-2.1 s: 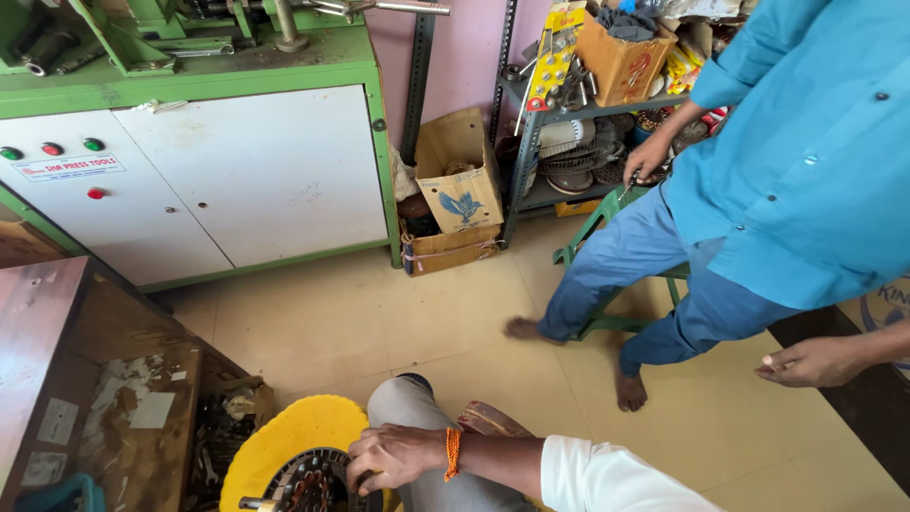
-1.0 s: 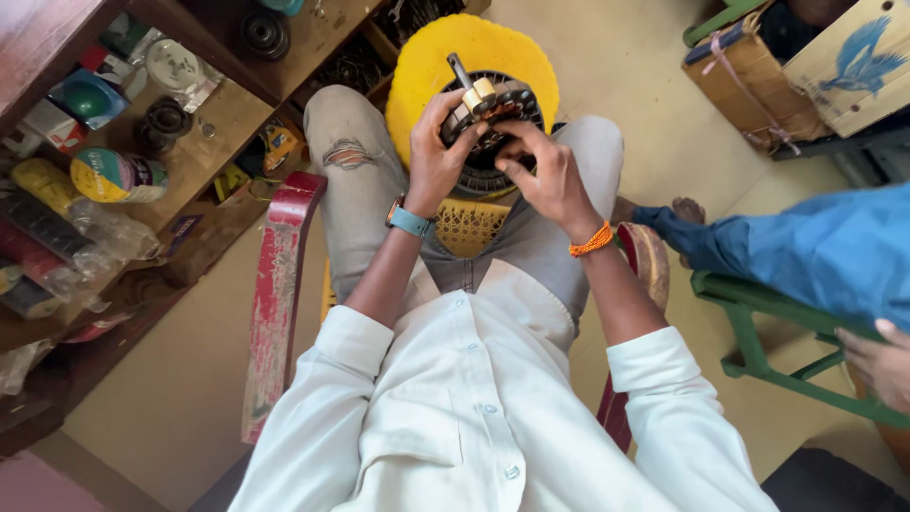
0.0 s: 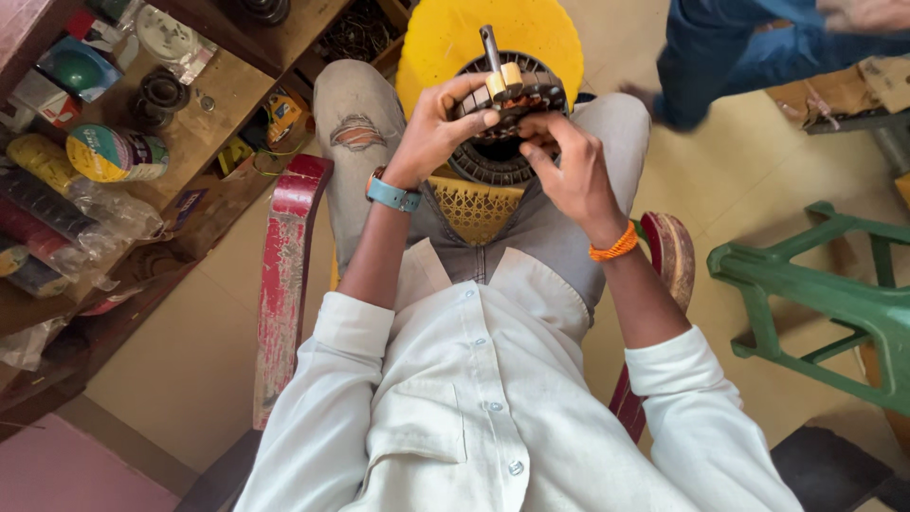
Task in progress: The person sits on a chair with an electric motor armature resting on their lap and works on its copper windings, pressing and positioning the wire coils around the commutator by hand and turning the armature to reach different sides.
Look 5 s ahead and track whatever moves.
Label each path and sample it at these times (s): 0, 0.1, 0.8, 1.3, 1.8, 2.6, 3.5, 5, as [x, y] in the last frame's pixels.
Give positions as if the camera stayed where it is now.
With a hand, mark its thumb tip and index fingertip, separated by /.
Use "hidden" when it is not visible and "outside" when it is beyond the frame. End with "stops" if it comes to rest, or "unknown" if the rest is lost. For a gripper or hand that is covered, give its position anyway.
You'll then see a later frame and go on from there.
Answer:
left hand: [500, 115]/[503, 81] [493, 112]/[500, 80] [511, 123]/[500, 91] [515, 121]/[497, 87] [516, 117]/[497, 82] [461, 68]/[457, 24] [525, 124]/[508, 74] [480, 76]/[501, 66]
right hand: [529, 147]/[531, 127] [534, 147]/[532, 128] [515, 182]/[520, 174] [597, 171]/[579, 173] [535, 48]/[514, 50] [489, 43]/[478, 49] [584, 186]/[571, 182] [524, 85]/[518, 77]

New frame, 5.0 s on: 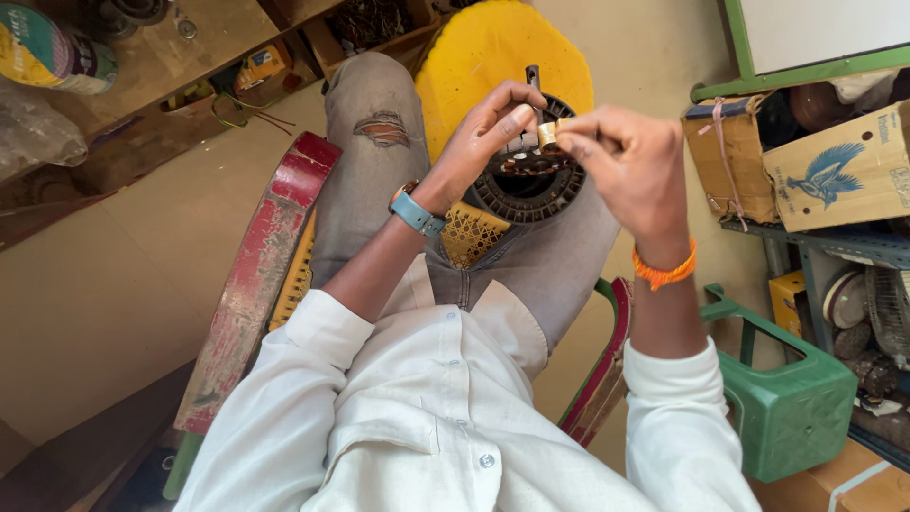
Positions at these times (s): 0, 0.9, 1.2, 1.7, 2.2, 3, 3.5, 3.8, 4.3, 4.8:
motor armature with copper windings and steel shaft: [536, 149] [541, 137] [538, 125] [545, 125] [541, 120] [532, 126] [531, 125] [533, 123] stops
left hand: [525, 111]/[542, 106] [552, 156]/[541, 99] [547, 137]/[543, 101] [550, 134]/[538, 107] [545, 134]/[533, 113] [536, 138]/[525, 118] [538, 139]/[527, 118] [543, 137]/[531, 114] [550, 136]/[538, 107] [550, 139]/[544, 104]
right hand: [569, 136]/[566, 127] [540, 228]/[541, 220] [587, 176]/[588, 170] [579, 155]/[565, 151] [564, 164]/[552, 160] [525, 178]/[524, 157] [524, 182]/[518, 159] [527, 184]/[520, 163] [531, 182]/[520, 181] [535, 186]/[530, 175]

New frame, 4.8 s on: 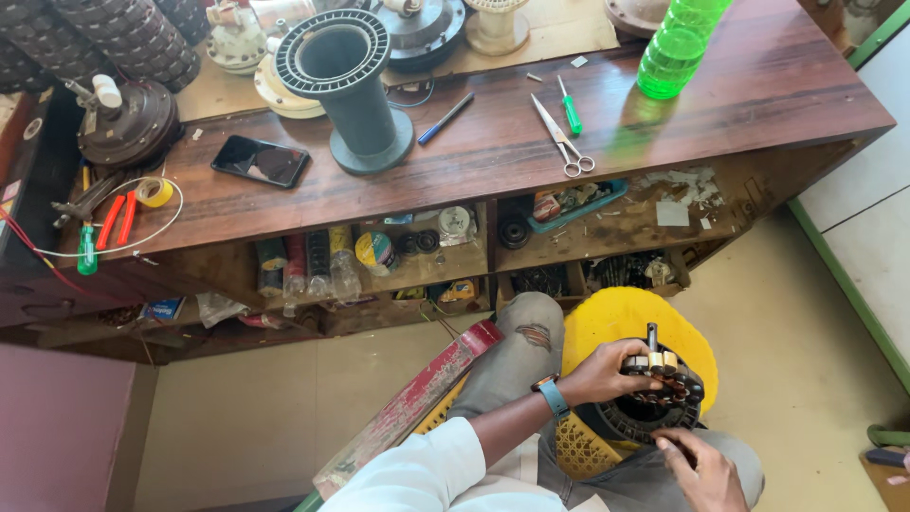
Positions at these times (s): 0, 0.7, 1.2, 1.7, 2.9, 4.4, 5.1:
motor armature with copper windings and steel shaft: [660, 373] [659, 380] [662, 374] [659, 378] [673, 396] [655, 385] [678, 392]
left hand: [669, 387]/[666, 362] [666, 392]/[662, 365] [666, 388]/[660, 359] [664, 390]/[654, 363] [666, 407]/[664, 379] [646, 345]/[666, 362] [677, 412]/[672, 377]
right hand: [657, 438]/[655, 429] [654, 440]/[651, 433] [657, 434]/[650, 425] [667, 437]/[657, 428] [705, 375]/[708, 379] [670, 361]/[669, 361] [680, 448]/[680, 448]

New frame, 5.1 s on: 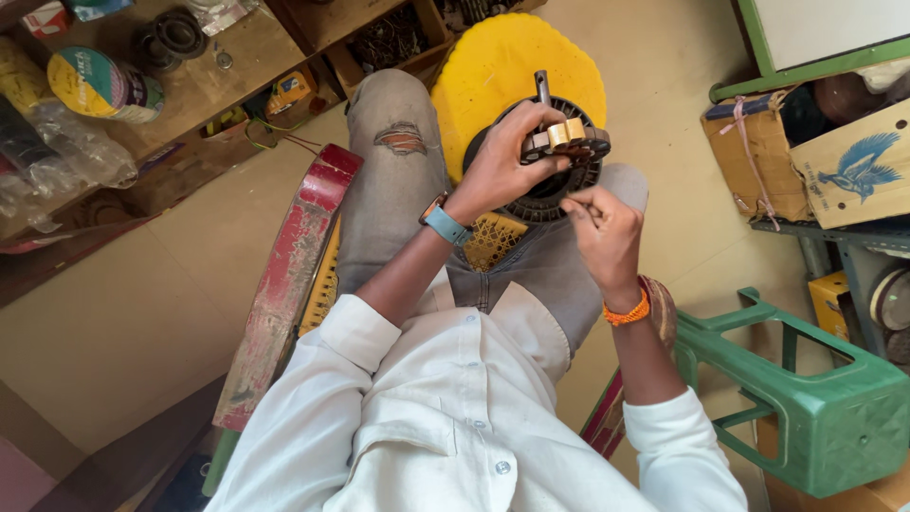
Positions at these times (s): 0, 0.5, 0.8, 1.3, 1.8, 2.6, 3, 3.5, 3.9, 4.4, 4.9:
motor armature with copper windings and steel shaft: [564, 142] [557, 140] [559, 141] [555, 153] [547, 149] [553, 136] [553, 140] [535, 144] [550, 146] [529, 130] [529, 132]
left hand: [566, 165]/[557, 125] [556, 160]/[557, 119] [557, 162]/[553, 124] [526, 92]/[533, 80] [538, 112]/[549, 109] [559, 152]/[540, 126] [546, 143]/[539, 104] [517, 107]/[540, 108] [550, 161]/[540, 117] [532, 140]/[522, 111] [527, 147]/[521, 113]
right hand: [571, 199]/[571, 199] [610, 117]/[616, 119] [572, 83]/[583, 76] [563, 115]/[572, 107] [557, 154]/[569, 151] [597, 106]/[601, 105] [553, 83]/[558, 74] [549, 133]/[553, 123] [549, 199]/[554, 198] [529, 194]/[532, 188] [535, 194]/[531, 185]

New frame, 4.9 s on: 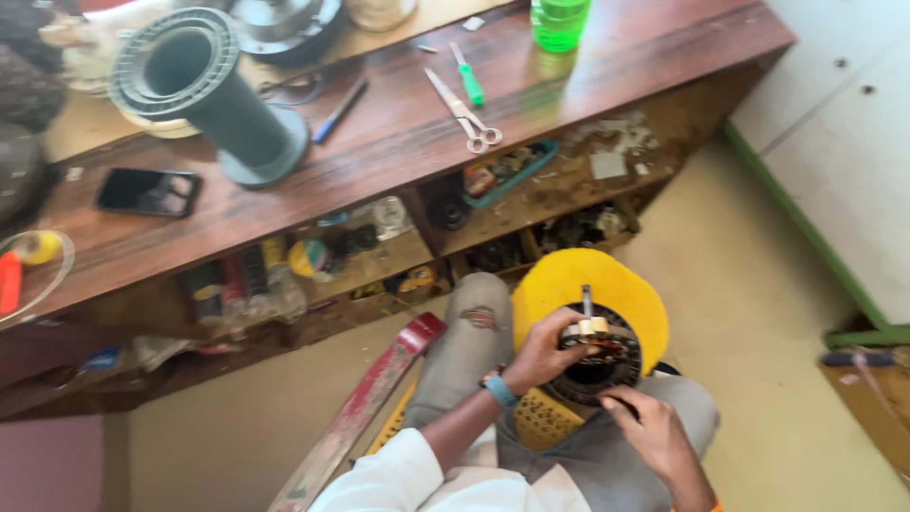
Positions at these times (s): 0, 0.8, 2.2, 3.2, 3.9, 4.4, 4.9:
motor armature with copper windings and steel shaft: [596, 340] [605, 346] [613, 355] stops
left hand: [594, 352]/[590, 324] [605, 364]/[599, 338] [614, 372]/[603, 316] [609, 352]/[617, 329] [621, 363]/[612, 335] [624, 367]/[613, 339] [583, 314]/[591, 289]
right hand: [606, 399]/[604, 391] [596, 413]/[583, 411] [624, 317]/[627, 313] [622, 383]/[627, 384] [641, 324]/[654, 328] [631, 333]/[644, 334] [610, 309]/[621, 306]

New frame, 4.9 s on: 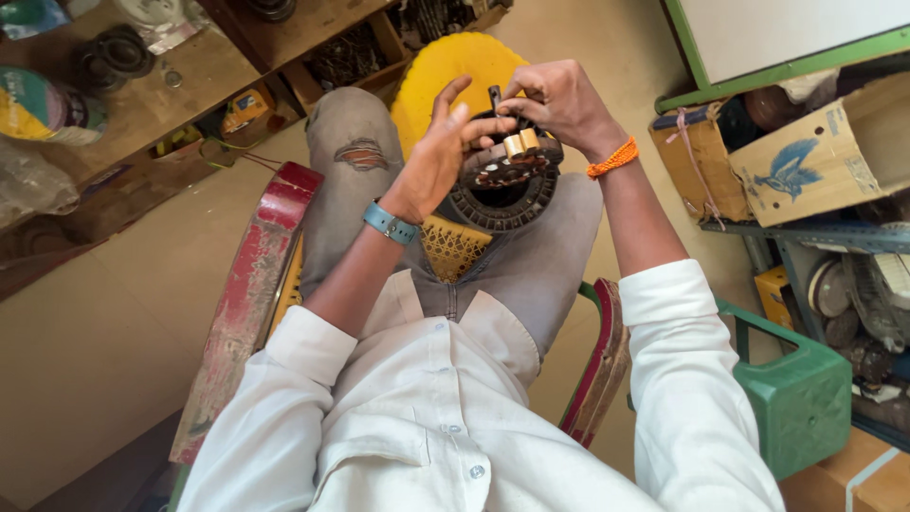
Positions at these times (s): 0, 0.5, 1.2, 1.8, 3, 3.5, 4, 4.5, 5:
motor armature with copper windings and steel shaft: [512, 156] [500, 164] [499, 159] [526, 154] [512, 159] [500, 165] [517, 157] [501, 142] [487, 145]
left hand: [473, 117]/[474, 81] [482, 114]/[505, 122] [466, 105]/[506, 120] [521, 154]/[515, 134] [496, 144]/[475, 84] [478, 118]/[498, 111] [503, 143]/[507, 132] [505, 154]/[498, 110] [491, 161]/[491, 122]
right hand: [499, 105]/[510, 98] [501, 148]/[528, 139] [517, 144]/[514, 141] [533, 195]/[532, 193] [510, 110]/[511, 103] [512, 134]/[517, 127] [524, 191]/[527, 193] [516, 202]/[521, 198] [507, 200]/[508, 191]

